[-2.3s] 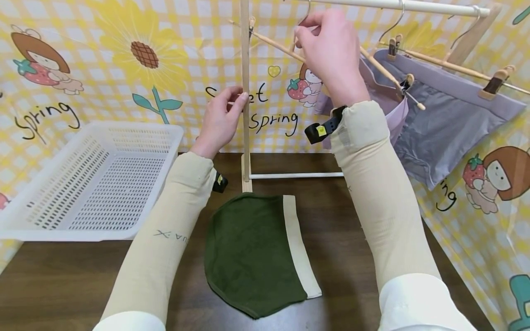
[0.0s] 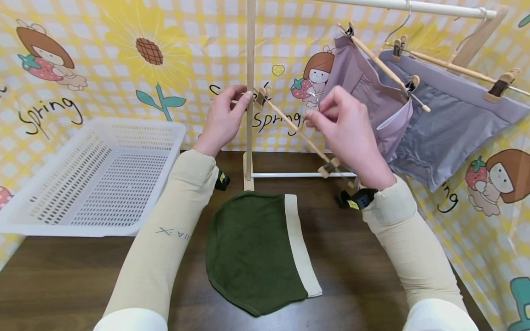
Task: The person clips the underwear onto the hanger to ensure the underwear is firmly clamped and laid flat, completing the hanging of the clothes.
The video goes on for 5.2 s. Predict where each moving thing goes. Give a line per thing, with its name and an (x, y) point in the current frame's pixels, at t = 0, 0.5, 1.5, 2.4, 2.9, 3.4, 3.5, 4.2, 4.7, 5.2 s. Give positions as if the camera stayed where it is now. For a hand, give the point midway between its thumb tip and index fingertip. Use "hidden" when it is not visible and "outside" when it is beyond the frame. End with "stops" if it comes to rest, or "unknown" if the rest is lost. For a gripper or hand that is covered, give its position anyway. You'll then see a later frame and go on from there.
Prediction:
wooden clip hanger: (299, 131) (305, 158) (302, 217) (301, 204) (303, 203) (305, 213) (306, 214) (309, 222) (310, 231) (311, 233)
left hand: (243, 92) (243, 92) (243, 92) (243, 92) (243, 92) (240, 90) (239, 94) (254, 166) (261, 198) (261, 222)
right hand: (304, 113) (311, 143) (300, 203) (295, 205) (296, 203) (298, 210) (299, 211) (301, 221) (302, 227) (317, 217)

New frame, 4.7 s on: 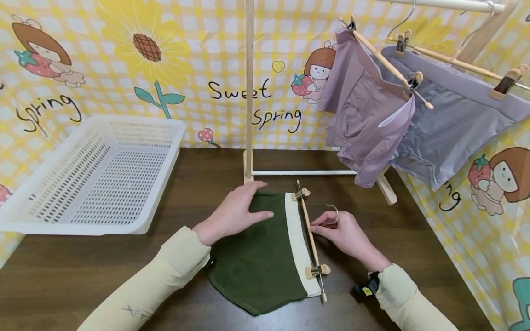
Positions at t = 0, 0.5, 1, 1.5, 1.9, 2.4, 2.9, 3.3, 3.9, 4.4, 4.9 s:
left hand: (261, 197) (261, 220) unknown
right hand: (302, 226) (317, 216) (318, 222) (316, 220) (313, 203) (304, 193) (299, 196) (299, 192) (301, 189) stops

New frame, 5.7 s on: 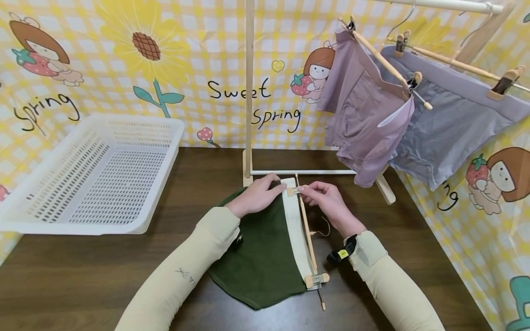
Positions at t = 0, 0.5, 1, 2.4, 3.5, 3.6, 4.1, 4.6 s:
wooden clip hanger: (309, 234) (309, 228) (306, 219) (305, 221) (311, 220) stops
green underwear with cream waistband: (258, 245) (258, 235) (260, 226) (258, 226) stops
left hand: (274, 183) (245, 180) (245, 175) (285, 263) (294, 269) (295, 268) stops
right hand: (292, 190) (293, 186) (292, 181) (311, 230) (315, 253) (316, 256) (319, 255) (318, 250)

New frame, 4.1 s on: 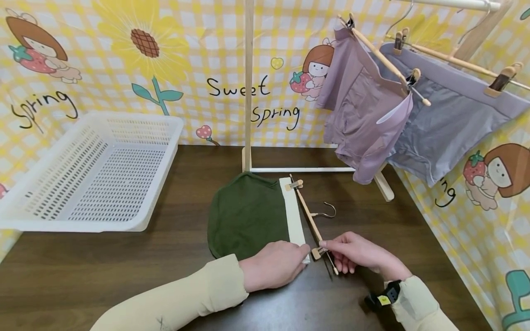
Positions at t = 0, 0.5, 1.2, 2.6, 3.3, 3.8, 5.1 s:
wooden clip hanger: (311, 216) (307, 215) (300, 213) (301, 214) (299, 212) (300, 190) (316, 52)
green underwear with cream waistband: (256, 221) (255, 221) (253, 222) (263, 236) (263, 235) (273, 223) (308, 110)
left hand: (293, 260) (292, 261) (295, 258) (264, 148) (240, 83) (240, 88) (240, 89)
right hand: (319, 252) (318, 247) (303, 244) (292, 209) (289, 210) (294, 190) (309, 48)

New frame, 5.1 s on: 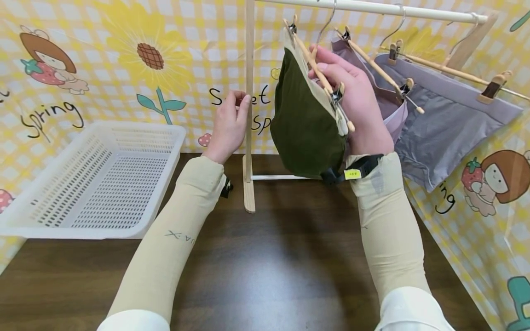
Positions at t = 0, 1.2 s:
wooden clip hanger: (313, 63) (298, 61)
green underwear with cream waistband: (306, 118) (297, 112)
right hand: (306, 59) (290, 59)

